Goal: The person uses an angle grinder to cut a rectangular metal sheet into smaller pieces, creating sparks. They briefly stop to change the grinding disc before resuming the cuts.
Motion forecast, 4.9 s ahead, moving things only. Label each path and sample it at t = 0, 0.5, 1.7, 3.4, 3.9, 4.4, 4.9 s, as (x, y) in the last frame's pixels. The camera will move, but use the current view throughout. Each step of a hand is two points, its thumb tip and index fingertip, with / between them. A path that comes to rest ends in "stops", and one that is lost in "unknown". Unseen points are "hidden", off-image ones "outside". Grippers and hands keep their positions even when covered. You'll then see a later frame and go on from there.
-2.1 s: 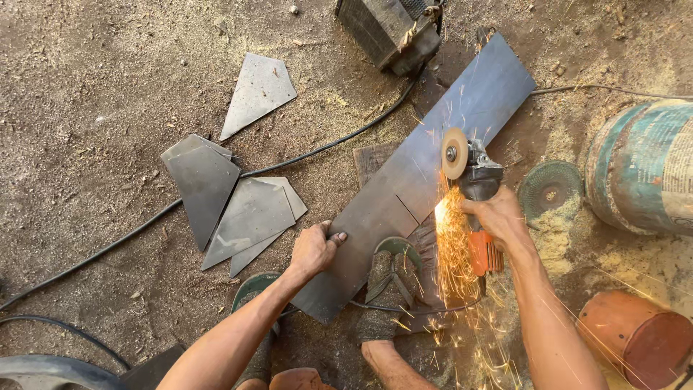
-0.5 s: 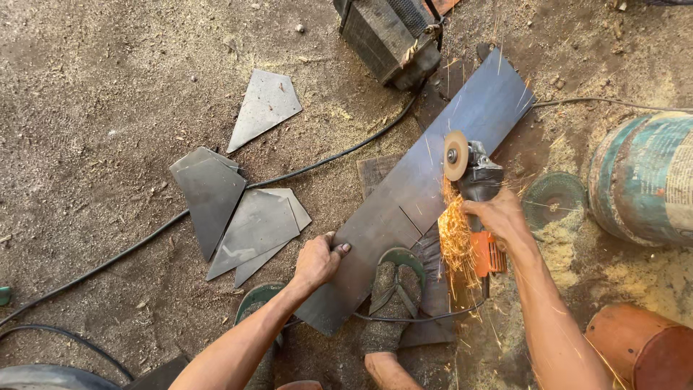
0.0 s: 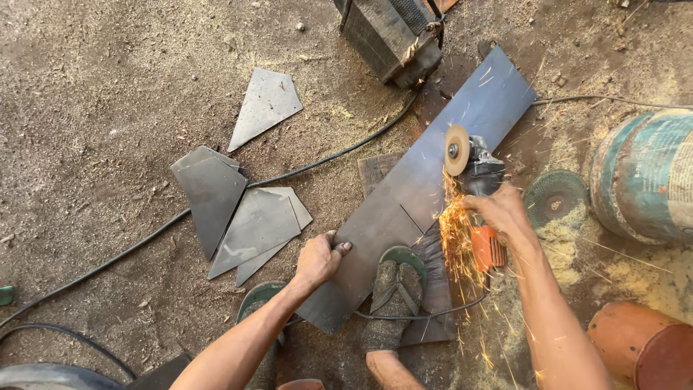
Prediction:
orange and black angle grinder: (481, 193) (482, 191) (479, 193) (519, 277) (504, 270) (475, 264) (478, 267)
long steel sheet with cut slits: (418, 188) (419, 188) (419, 188) hidden (396, 160) (404, 162) (381, 144)
right hand: (464, 203)/(472, 197) (464, 200)/(471, 192) (460, 202)/(465, 195) (504, 283)/(500, 270) (484, 281)/(495, 265) (455, 276)/(467, 255) (458, 280)/(473, 255)

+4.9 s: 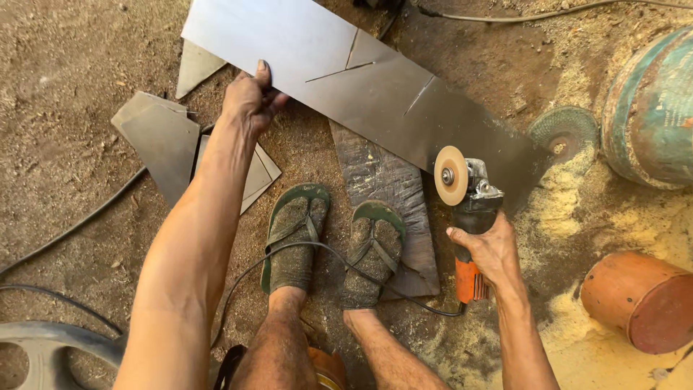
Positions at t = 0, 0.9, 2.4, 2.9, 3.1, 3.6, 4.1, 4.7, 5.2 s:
orange and black angle grinder: (472, 219) (472, 216) (473, 211) (473, 207) (474, 204) (476, 200) (476, 192) (475, 183) (476, 176)
long steel sheet with cut slits: (368, 87) (378, 84) (386, 83) stops
left hand: (259, 66)/(269, 69) (394, 155)/(384, 119) (405, 152)/(394, 124) (405, 153)/(394, 123) (405, 152)/(394, 123) (408, 152)/(395, 125) (409, 153)/(396, 125) (407, 153)/(397, 129) (407, 151)/(398, 131)
right hand: (450, 232)/(467, 207) (450, 230)/(469, 197) (454, 229)/(468, 204) (456, 225)/(475, 200) (452, 221)/(473, 195) (455, 218)/(499, 185) (455, 211)/(501, 181) (458, 204)/(474, 180) (456, 197)/(482, 174)

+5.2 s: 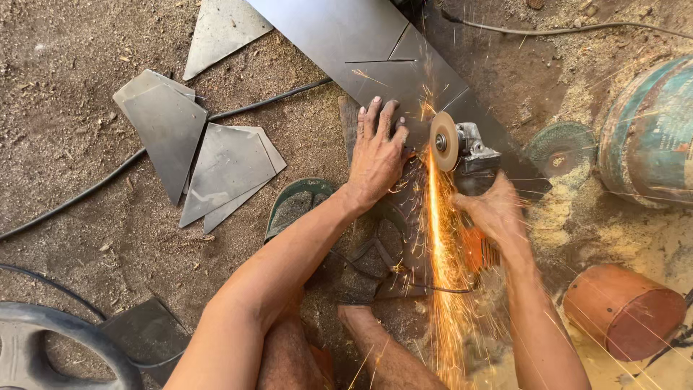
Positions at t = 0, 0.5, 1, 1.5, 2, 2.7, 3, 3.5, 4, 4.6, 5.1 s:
orange and black angle grinder: (473, 182) (474, 175) (474, 171) (473, 181) (476, 216) (474, 215) (475, 215) (475, 212) (474, 212) (474, 205) (475, 203)
right hand: (452, 201)/(478, 180) (452, 194)/(476, 173) (453, 191)/(475, 173) (454, 201)/(474, 183) (456, 233)/(475, 211) (453, 233)/(470, 210) (453, 233)/(470, 209) (454, 231)/(470, 207) (456, 232)/(471, 212) (454, 224)/(471, 202) (455, 221)/(473, 200)

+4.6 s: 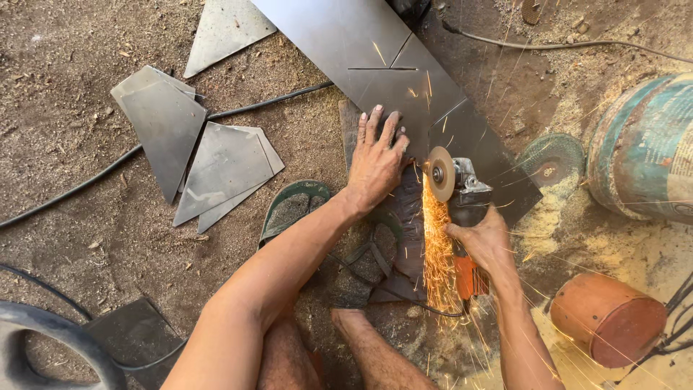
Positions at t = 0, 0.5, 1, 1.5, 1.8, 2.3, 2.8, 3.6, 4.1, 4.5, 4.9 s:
orange and black angle grinder: (467, 212) (468, 210) (468, 206) (468, 204) (468, 202) (467, 198) (467, 196) (469, 186) (469, 190) (466, 193) (476, 208)
left hand: (401, 157)/(401, 136) (407, 159)/(403, 137) (398, 157)/(402, 138) (406, 159)/(405, 140) (407, 159)/(404, 142) (408, 159)/(404, 141) (404, 157)/(403, 144) (401, 157)/(403, 146) (404, 158)/(406, 146) (401, 157)/(404, 146) (392, 141)/(380, 128)
right hand: (446, 230)/(463, 209) (447, 227)/(466, 207) (447, 224)/(462, 205) (448, 222)/(463, 202) (449, 219)/(464, 198) (448, 217)/(467, 199) (447, 213)/(464, 192) (448, 204)/(475, 188) (449, 208)/(465, 191) (442, 209)/(479, 184) (457, 219)/(468, 201)

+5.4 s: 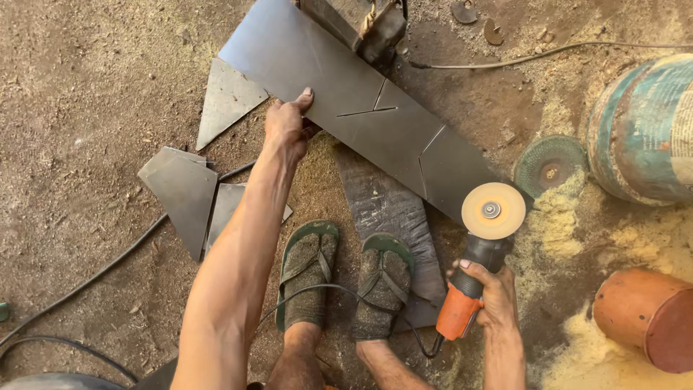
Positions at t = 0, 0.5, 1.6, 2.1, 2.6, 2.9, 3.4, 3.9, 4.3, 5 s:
orange and black angle grinder: (479, 260) (498, 274) (502, 286) (534, 279) (525, 274) (506, 251) (491, 253) (491, 264) (488, 263) (484, 263)
long steel sheet with cut slits: (370, 117) (411, 77) (308, 131) (308, 131) (308, 131) (308, 131) (308, 131) (311, 130) (345, 137) (354, 141)
steel offcut with pointed end: hidden (469, 187) (469, 187) (522, 167) (265, 112) (204, 246) (244, 249) stops
left hand: (309, 94)/(308, 95) (409, 96)/(406, 95) (417, 167)/(429, 161) (506, 128)/(513, 121) (223, 129)/(229, 124) (177, 265)/(187, 263) (257, 201)/(255, 197) (284, 151)/(283, 151) (315, 143)/(315, 139) (342, 158)/(302, 146)
right hand: (466, 266)/(468, 255) (486, 274)/(487, 266) (495, 287)/(482, 277) (522, 288)/(505, 278) (515, 276)/(494, 269) (498, 255)/(489, 242) (477, 264)/(470, 247) (475, 273)/(475, 259) (468, 278)/(482, 259) (465, 280)/(479, 259)

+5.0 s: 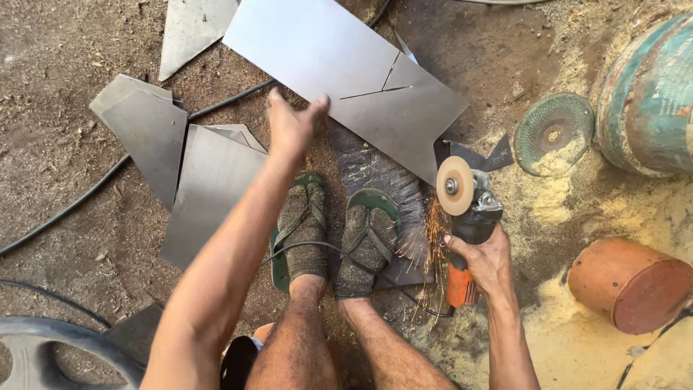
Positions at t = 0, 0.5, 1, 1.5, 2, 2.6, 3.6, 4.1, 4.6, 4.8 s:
orange and black angle grinder: (470, 225) (480, 223) (470, 219) (475, 218) (477, 216) (478, 215) (481, 202) (481, 194) (479, 189) (479, 186)
long steel sheet with cut slits: (344, 78) (344, 65) stops
left hand: (331, 104)/(288, 88) (397, 149)/(363, 89) (387, 149)/(386, 103) (397, 149)/(399, 118) (396, 146)/(400, 124) (398, 146)/(400, 120) (396, 146)/(400, 119) (390, 145)/(402, 121) (391, 146)/(401, 122) (384, 144)/(401, 121)
right hand: (449, 241)/(465, 222) (460, 238)/(477, 218) (448, 235)/(466, 213) (456, 237)/(475, 212) (459, 237)/(475, 211) (460, 236)/(477, 211) (461, 223)/(483, 200) (462, 215)/(483, 195) (460, 209)/(479, 187) (459, 208)/(476, 184)

